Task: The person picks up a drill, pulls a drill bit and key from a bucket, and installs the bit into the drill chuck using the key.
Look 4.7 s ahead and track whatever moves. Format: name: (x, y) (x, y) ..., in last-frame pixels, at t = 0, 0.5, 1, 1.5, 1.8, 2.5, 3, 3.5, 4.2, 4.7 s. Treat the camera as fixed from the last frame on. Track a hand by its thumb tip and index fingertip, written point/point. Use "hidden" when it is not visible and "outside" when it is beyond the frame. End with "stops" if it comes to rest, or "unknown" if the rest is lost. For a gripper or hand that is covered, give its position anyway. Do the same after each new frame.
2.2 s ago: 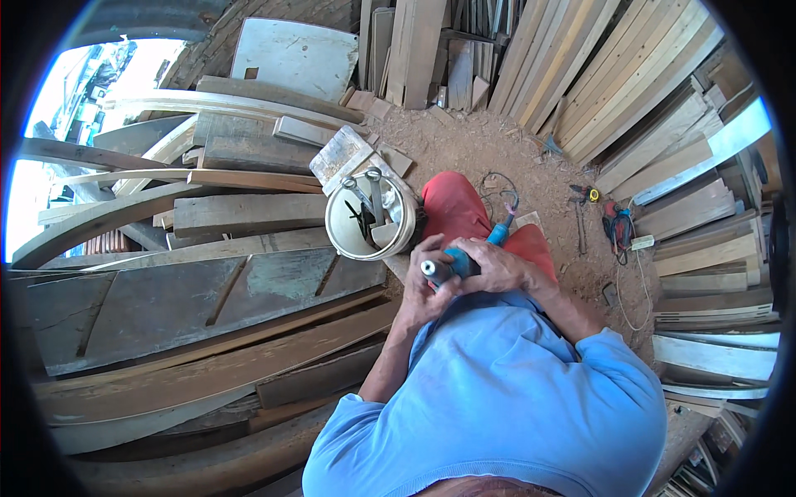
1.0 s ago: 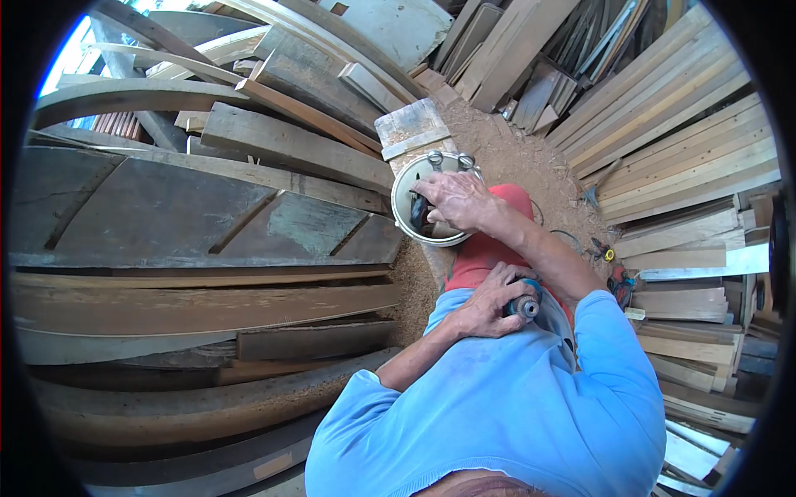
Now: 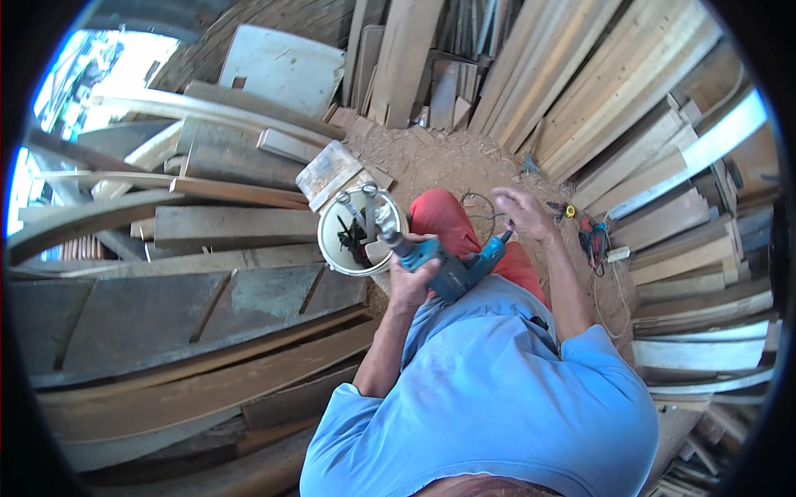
teal corded electric drill: (442, 267) (465, 248) (443, 214) (464, 271) (460, 270) (453, 272) (427, 267) (425, 224) (427, 225) (436, 282)
left hand: (438, 264)/(423, 240) (430, 242)/(423, 208) (460, 225)/(444, 199) (474, 281)/(472, 251) (459, 265)/(453, 229) (450, 262)/(445, 245) (377, 252)/(390, 229) (415, 215)/(398, 197) (359, 222)/(365, 185) (390, 262)/(403, 226)
right hand: (499, 202)/(492, 201) (508, 203)/(487, 199) (454, 281)/(454, 264) (471, 259)/(450, 245) (459, 261)/(448, 245) (495, 192)/(487, 185) (518, 199)/(494, 203) (436, 300)/(440, 282) (428, 297)/(430, 296) (524, 177)/(528, 178)

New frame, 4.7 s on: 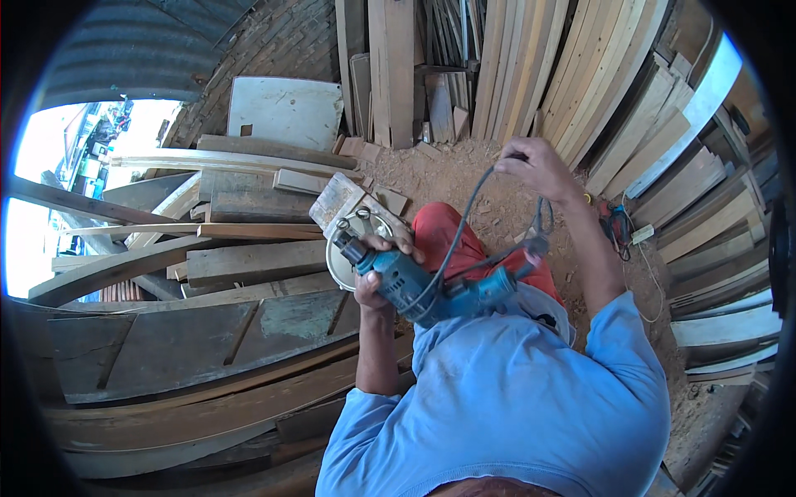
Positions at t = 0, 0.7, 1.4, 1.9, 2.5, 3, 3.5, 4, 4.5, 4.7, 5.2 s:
teal corded electric drill: (420, 290) (404, 275) (376, 235) (391, 244) (424, 291) (420, 292) (422, 294) (424, 290) (430, 288) stops
left hand: (370, 277)/(380, 244) (372, 264)/(369, 237) (361, 221)/(339, 213) (386, 231)/(368, 220) (414, 293)/(441, 258) (400, 289)/(427, 261) (398, 299)/(421, 265) (406, 289)/(428, 260) (420, 287)/(439, 262) (422, 286)/(440, 264) (420, 273)/(427, 265)
right hand: (494, 175)/(500, 174) (486, 187)/(491, 183) (475, 296)/(473, 281) (524, 190)/(518, 191) (453, 206)/(452, 206) (473, 247)/(463, 241) (550, 211)/(550, 210) (492, 197)/(484, 194) (460, 242)/(449, 236) (457, 271)/(449, 260) (461, 234)/(462, 227)

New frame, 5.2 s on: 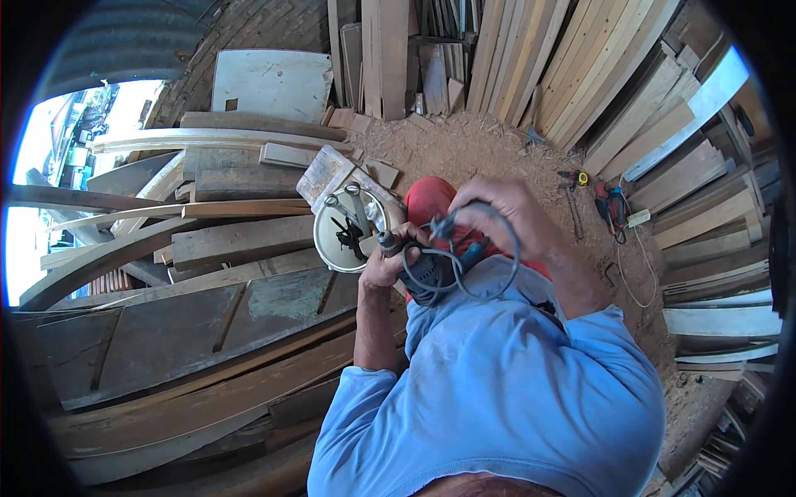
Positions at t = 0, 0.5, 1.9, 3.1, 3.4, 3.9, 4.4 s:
left hand: (416, 252)/(423, 244) (419, 254)/(425, 245) (437, 234)/(437, 230) (419, 233)/(424, 229) (414, 233)/(420, 228) (413, 231)/(421, 227) (430, 245)/(427, 209)
right hand: (464, 215)/(465, 207) (506, 195)/(505, 187) (441, 284)/(448, 247) (466, 246)/(453, 224) (461, 254)/(441, 246) (456, 256)/(435, 238) (543, 216)/(499, 172)

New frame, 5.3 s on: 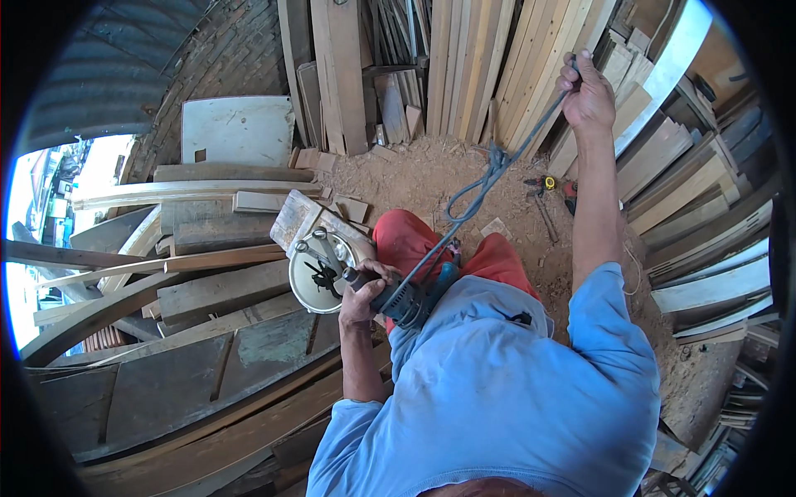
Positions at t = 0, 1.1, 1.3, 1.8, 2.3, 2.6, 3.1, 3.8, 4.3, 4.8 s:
teal corded electric drill: (405, 298) (404, 296) (408, 299) (401, 299) (397, 298) (400, 297) (389, 278) (383, 239) (421, 265) (375, 284)
left hand: (382, 285)/(383, 276) (389, 286)/(375, 243) (396, 291)/(395, 252) (375, 289)/(374, 276) (383, 289)/(382, 273) (378, 285)/(376, 272) (362, 267)/(364, 253) (382, 231)/(368, 228) (354, 277)/(352, 260) (359, 267)/(350, 260)
right hand: (584, 51)/(571, 54) (397, 192)/(411, 208) (427, 172)/(436, 193) (574, 119)/(564, 131) (524, 188)/(530, 179) (456, 273)/(453, 263) (569, 156)/(562, 162) (448, 298)/(445, 288) (424, 252)/(425, 252) (472, 215)/(478, 206)

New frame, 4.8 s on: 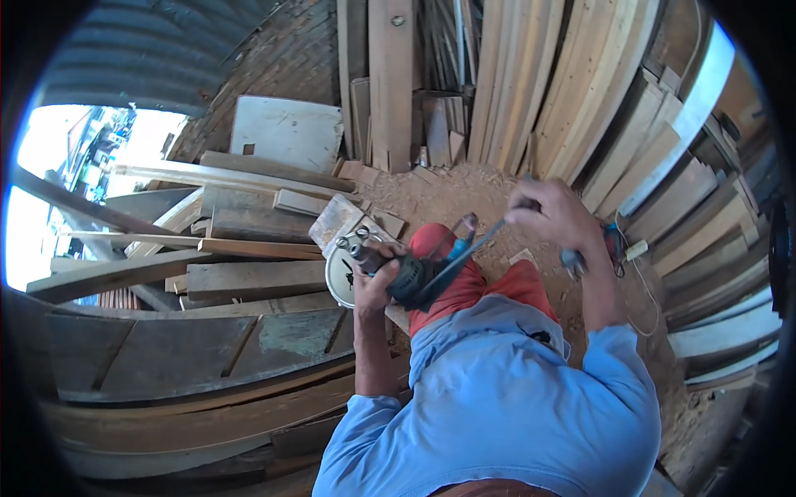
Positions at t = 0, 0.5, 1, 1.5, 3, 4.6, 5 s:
teal corded electric drill: (412, 278) (438, 280) (440, 280) (446, 293) (445, 307) (442, 313) (436, 310)
left hand: (399, 262)/(391, 255) (388, 268)/(392, 261) (388, 268)/(395, 261) (396, 278)/(401, 269) (392, 288)/(407, 280) (424, 303)/(422, 289) (421, 298)/(421, 284)
right hand: (508, 226)/(514, 219) (452, 319)/(459, 317) (509, 266)/(501, 270) (493, 314)/(477, 297) (510, 268)/(481, 256) (474, 288)/(469, 287) (475, 300)/(464, 290)

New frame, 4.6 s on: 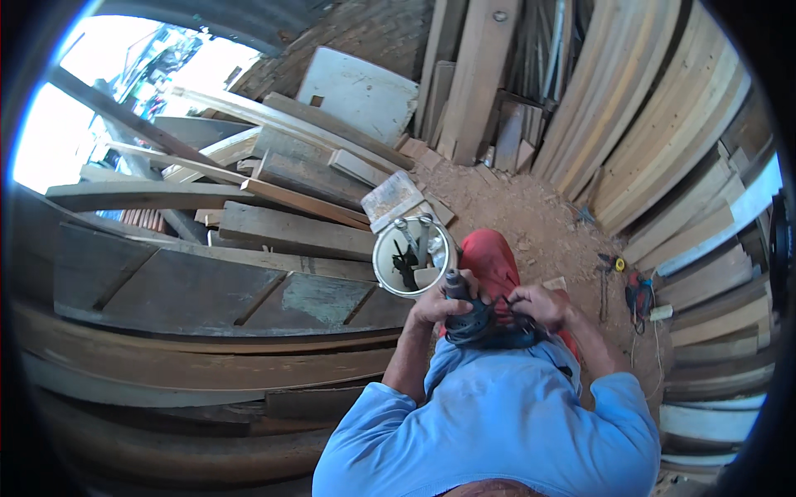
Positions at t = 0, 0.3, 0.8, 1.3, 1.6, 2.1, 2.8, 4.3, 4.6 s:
teal corded electric drill: (479, 323) (474, 319) (474, 319) (469, 317) (475, 320) (468, 321) (496, 289) (620, 294) (604, 277)
left hand: (469, 311)/(470, 296) (467, 304)/(469, 290) (464, 299)/(468, 285) (461, 292)/(465, 281) (456, 294)/(461, 284) (447, 295)/(452, 284) (489, 284)/(484, 273) (387, 255)/(388, 242) (369, 268)/(362, 262)
right hand: (514, 307)/(509, 304) (512, 319)/(504, 305) (510, 347)/(519, 321) (515, 340)/(517, 323) (561, 325)/(556, 325) (555, 280)/(560, 271) (483, 322)/(505, 262) (636, 279)/(636, 284) (618, 265)/(615, 274)

